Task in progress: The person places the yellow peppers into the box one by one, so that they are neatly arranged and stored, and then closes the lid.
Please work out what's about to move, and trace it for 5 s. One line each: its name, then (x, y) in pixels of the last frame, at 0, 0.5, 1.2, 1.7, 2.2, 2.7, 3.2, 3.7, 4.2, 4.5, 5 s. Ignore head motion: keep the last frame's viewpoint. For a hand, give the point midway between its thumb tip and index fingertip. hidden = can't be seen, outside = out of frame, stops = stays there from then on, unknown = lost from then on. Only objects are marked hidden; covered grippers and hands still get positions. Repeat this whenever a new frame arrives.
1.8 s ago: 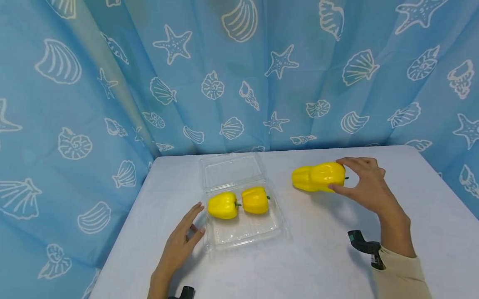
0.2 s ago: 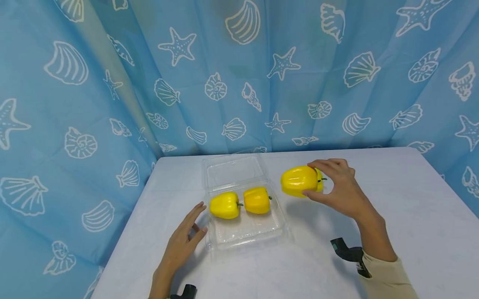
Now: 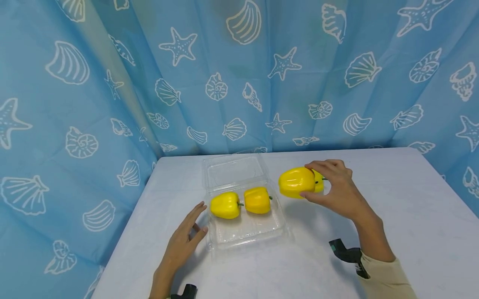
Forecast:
yellow bell pepper: (297, 183) (289, 186) (279, 191) (269, 196) (258, 203) (248, 210) (239, 216) (233, 221) (231, 223) stops
right hand: (304, 179) (297, 183) (286, 188) (276, 194) (265, 199) (255, 205) (247, 211) (240, 217) stops

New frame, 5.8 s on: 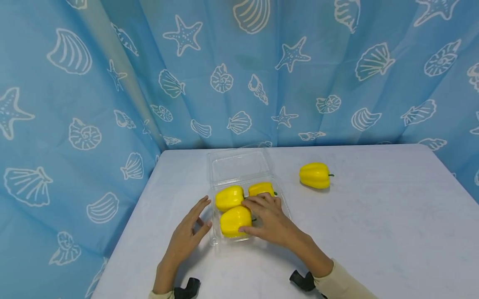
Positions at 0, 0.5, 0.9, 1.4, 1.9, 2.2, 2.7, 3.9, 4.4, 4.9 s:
right hand: (244, 214) (254, 203) (263, 194) (277, 184) (292, 177) (298, 173) (307, 170) (320, 168) stops

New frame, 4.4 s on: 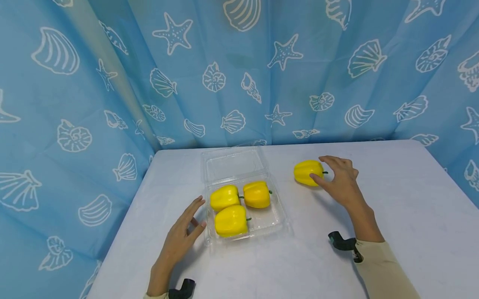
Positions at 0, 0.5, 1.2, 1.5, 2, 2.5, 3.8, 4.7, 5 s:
yellow bell pepper: (308, 173) (308, 173) (308, 172) (310, 173) (312, 172) (310, 170) (298, 175) (291, 181) (288, 184)
right hand: (316, 166) (317, 167) (315, 168) (316, 168) (319, 167) (317, 166) (305, 171) (298, 176) (294, 179)

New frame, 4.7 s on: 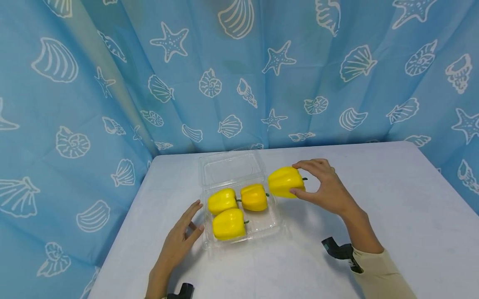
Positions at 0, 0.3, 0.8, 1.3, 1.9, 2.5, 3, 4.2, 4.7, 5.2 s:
yellow bell pepper: (286, 183) (283, 185) (274, 191) (265, 200) (260, 209) (260, 212) (261, 212) (261, 216) stops
right hand: (293, 178) (290, 180) (282, 187) (272, 195) (267, 202) (266, 204) (266, 206) (266, 211) (272, 192) (279, 177)

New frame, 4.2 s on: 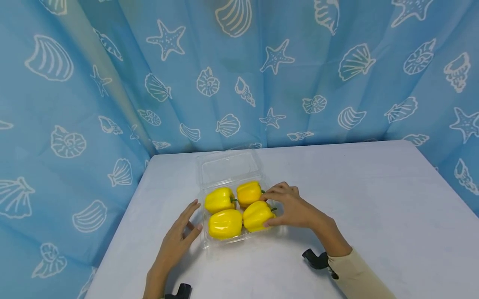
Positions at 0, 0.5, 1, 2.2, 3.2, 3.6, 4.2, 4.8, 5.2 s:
clear plastic box with hinged lid: (237, 199) (237, 199) (237, 199) (237, 199) (236, 198) (236, 197) (234, 189) stops
right hand: (264, 210) (270, 192) (277, 177) (270, 167) (264, 165) (264, 164) (265, 163) (266, 165) (267, 167)

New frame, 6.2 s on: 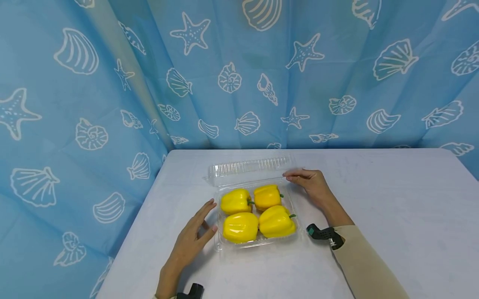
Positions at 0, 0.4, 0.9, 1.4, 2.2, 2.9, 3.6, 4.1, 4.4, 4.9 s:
right hand: (289, 175) (289, 177) (290, 178) (289, 178) (296, 183) (302, 201) (305, 216) (307, 227) (305, 227) (303, 232)

